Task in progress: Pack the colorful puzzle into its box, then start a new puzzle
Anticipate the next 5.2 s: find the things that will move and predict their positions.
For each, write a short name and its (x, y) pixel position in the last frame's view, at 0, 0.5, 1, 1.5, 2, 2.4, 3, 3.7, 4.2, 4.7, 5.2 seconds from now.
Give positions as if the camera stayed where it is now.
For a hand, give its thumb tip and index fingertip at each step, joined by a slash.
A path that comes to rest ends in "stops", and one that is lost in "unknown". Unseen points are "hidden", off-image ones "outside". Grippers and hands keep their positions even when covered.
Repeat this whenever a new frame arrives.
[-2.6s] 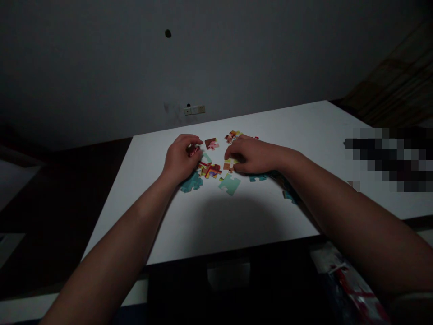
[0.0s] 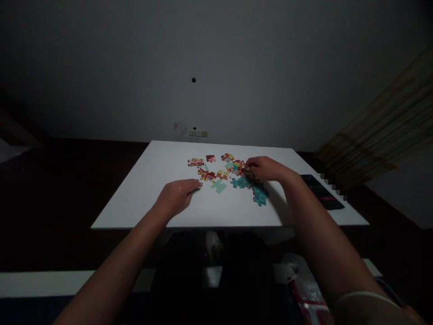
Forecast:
pile of colorful puzzle pieces: (226, 172) (226, 172) (226, 172) (226, 172) (238, 169) (247, 167) (250, 167) (246, 170) stops
pink and red puzzle piece: (194, 189) (199, 188) (198, 188) (198, 188) hidden hidden hidden (233, 190) (235, 190) (234, 189) (225, 183)
mint green puzzle piece: (219, 187) (219, 187) (219, 187) (219, 187) (225, 186) (238, 185) (245, 188) stops
yellow puzzle piece with teal back: (260, 197) (261, 189) (274, 189) (268, 189) (265, 186) (267, 185) hidden hidden hidden hidden hidden
left hand: (193, 193)/(204, 187) (193, 198)/(206, 191) (194, 190)/(198, 179) (201, 178)/(193, 163) (224, 179)/(217, 165) (241, 178)/(233, 164) (232, 163)/(233, 156) (234, 196)/(240, 182) (235, 198)/(238, 177) (234, 196)/(239, 178) (234, 186)/(234, 173)
right hand: (251, 170)/(246, 171) (254, 191)/(261, 184) (271, 187)/(271, 184) (275, 197)/(266, 187) (268, 194)/(266, 185) (266, 195)/(264, 185) (258, 189)/(257, 176) (258, 193)/(252, 186) stops

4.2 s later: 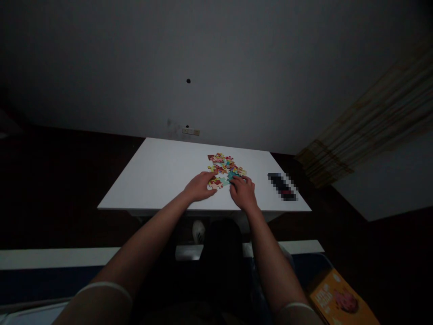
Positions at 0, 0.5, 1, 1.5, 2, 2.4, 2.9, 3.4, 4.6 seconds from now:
pink and red puzzle piece: (215, 183) (215, 182) (207, 177) (213, 178) (208, 175) (183, 177) (188, 178) (191, 181) (192, 184)
left hand: (215, 189)/(218, 173) (214, 188)/(220, 173) (214, 179)/(215, 170) (218, 186)/(209, 174) (208, 181)/(202, 172) (184, 176)/(183, 175) (185, 178)/(186, 174) (188, 184)/(189, 178) (188, 187)/(190, 181)
right hand: (233, 186)/(230, 182) (233, 186)/(230, 182) (234, 186)/(231, 183) (234, 186)/(231, 182) (234, 186)/(231, 183) (234, 186)/(231, 183) (235, 186)/(233, 182) (221, 186)/(220, 178) (213, 184)/(210, 177)

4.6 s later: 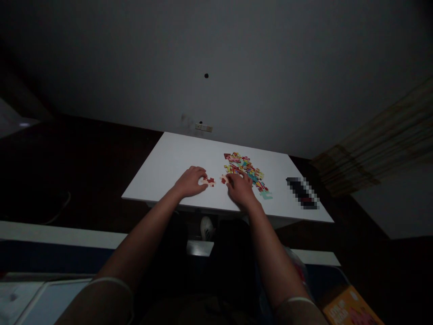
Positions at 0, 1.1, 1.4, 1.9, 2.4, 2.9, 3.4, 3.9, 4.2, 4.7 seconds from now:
pink and red puzzle piece: (209, 181) (202, 172) (201, 170) (202, 172) (206, 176) (201, 176) (201, 183) stops
pink and red puzzle piece: (225, 181) (207, 179) (206, 181) (211, 180) (215, 179) (216, 179) (215, 180) (212, 176) (205, 175) (201, 176)
left hand: (206, 185)/(208, 178) (203, 175)/(204, 165) (198, 172)/(201, 166) (196, 171)/(200, 168) (200, 175)/(203, 171) (197, 171)/(203, 168) (198, 172)/(203, 169) (202, 188)/(204, 178) (202, 187)/(203, 179) (200, 190)/(203, 188)
right hand: (230, 184)/(227, 176) (210, 172)/(208, 169) (211, 178)/(209, 167) (216, 184)/(213, 174) (220, 178)/(220, 172) (221, 177)/(219, 175) (221, 177)/(218, 176) (215, 175)/(216, 174) (208, 173)/(207, 172) (207, 175)/(203, 175)

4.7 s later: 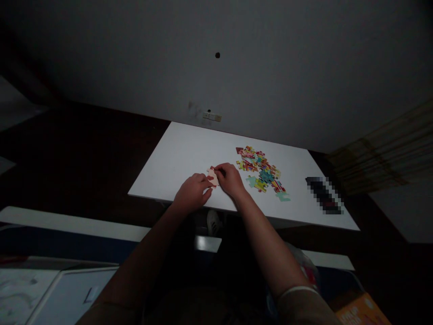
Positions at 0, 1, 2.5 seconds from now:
pink and red puzzle piece: (210, 182) (227, 184) (227, 184)
pink and red puzzle piece: (212, 173) (230, 176) (230, 176)
left hand: (211, 189)/(214, 186) (211, 186)/(218, 179) (229, 194)/(237, 185)

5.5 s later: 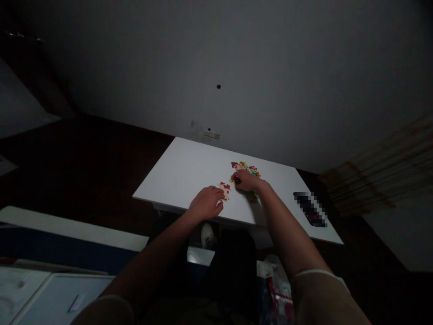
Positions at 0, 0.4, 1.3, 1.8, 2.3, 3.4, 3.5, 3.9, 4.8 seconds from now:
yellow-green puzzle piece: (233, 179) (234, 181) (217, 176) stops
right hand: (239, 186)/(233, 182) (239, 189)/(232, 184) (220, 177)/(216, 171) (220, 178)/(215, 174) (220, 179)/(214, 175) (238, 183)/(231, 182) (238, 185)/(231, 184) (226, 182)/(220, 175) (219, 177)/(214, 170)

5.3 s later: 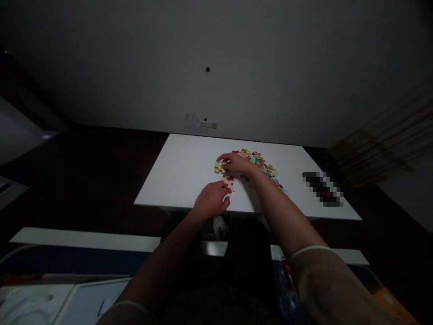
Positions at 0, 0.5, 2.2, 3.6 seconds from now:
yellow-green puzzle piece: (220, 167) (226, 170) hidden (234, 168)

